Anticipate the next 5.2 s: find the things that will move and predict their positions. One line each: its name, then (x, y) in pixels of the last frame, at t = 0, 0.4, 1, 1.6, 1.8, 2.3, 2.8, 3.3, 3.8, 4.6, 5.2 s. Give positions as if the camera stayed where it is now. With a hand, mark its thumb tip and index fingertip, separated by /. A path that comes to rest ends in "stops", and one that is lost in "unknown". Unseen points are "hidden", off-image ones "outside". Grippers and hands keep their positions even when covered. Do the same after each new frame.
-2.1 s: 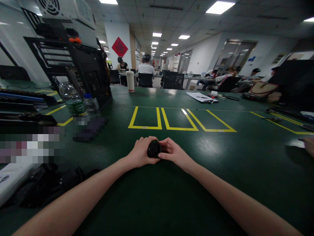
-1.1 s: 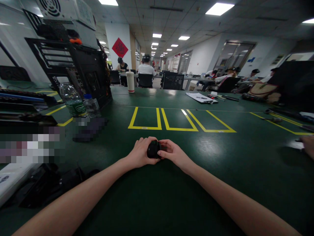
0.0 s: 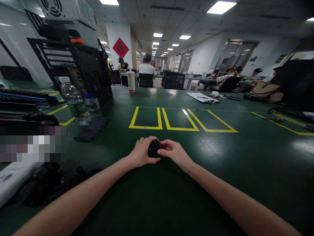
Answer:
right hand: (158, 152)/(157, 145) (158, 150)/(159, 145) (161, 151)/(159, 145) (160, 152)/(160, 146) (160, 153)/(159, 147) (160, 153)/(160, 144) (161, 153)/(160, 146) (161, 156)/(160, 147) (161, 156)/(160, 146) (161, 155)/(161, 147) (161, 158)/(160, 147)

